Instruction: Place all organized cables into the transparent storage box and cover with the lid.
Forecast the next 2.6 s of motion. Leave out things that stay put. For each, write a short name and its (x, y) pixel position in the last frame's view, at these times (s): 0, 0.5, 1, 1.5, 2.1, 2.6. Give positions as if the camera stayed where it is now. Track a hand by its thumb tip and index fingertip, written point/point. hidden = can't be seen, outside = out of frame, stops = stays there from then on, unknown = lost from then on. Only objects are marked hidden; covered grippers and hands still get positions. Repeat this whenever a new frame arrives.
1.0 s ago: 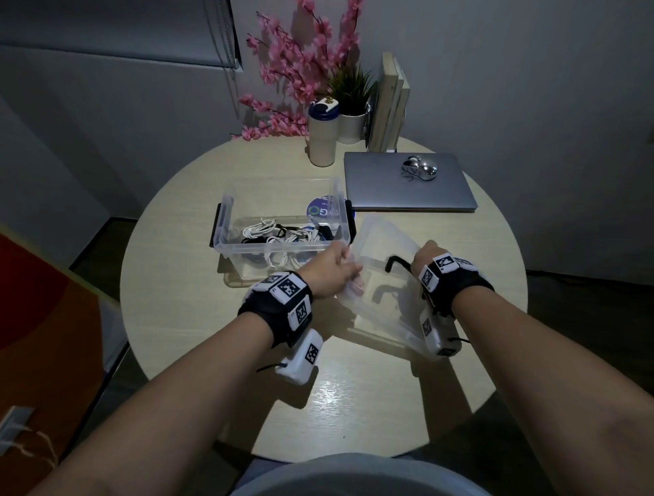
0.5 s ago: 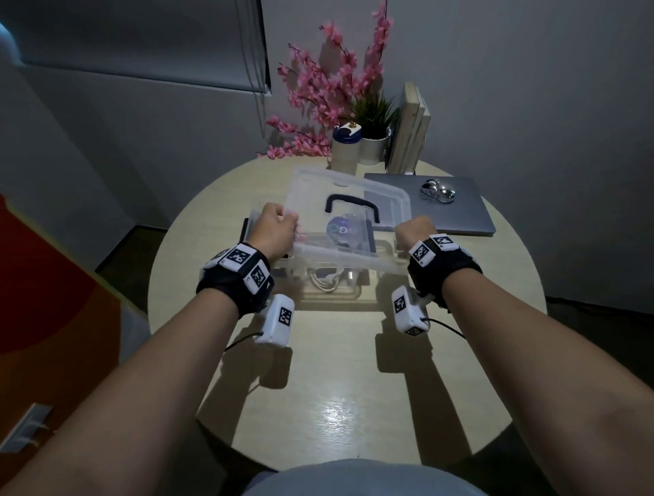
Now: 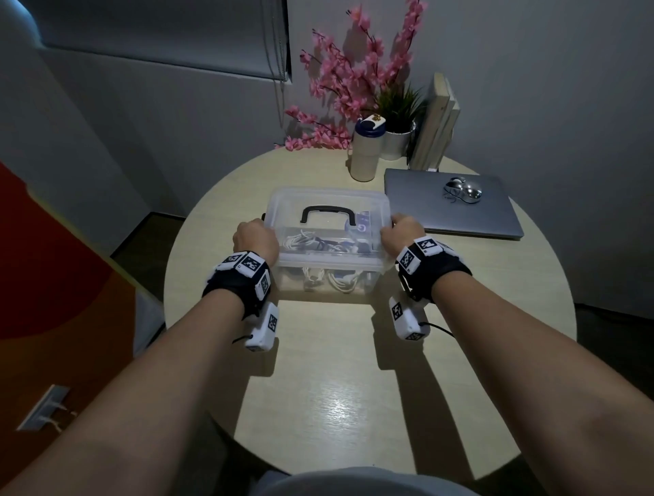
clear plastic lid with black handle: (329, 224) (327, 227) (326, 230) (328, 238) stops
left hand: (265, 227)/(261, 233) (273, 238)/(275, 248) (262, 221)/(269, 236) (268, 238)/(271, 249) (292, 244)/(266, 236) (291, 237)/(253, 225)
right hand: (388, 230)/(387, 230) (376, 235)/(385, 240) (388, 225)/(387, 238) (378, 237)/(381, 250) (375, 234)/(385, 250) (377, 226)/(392, 246)

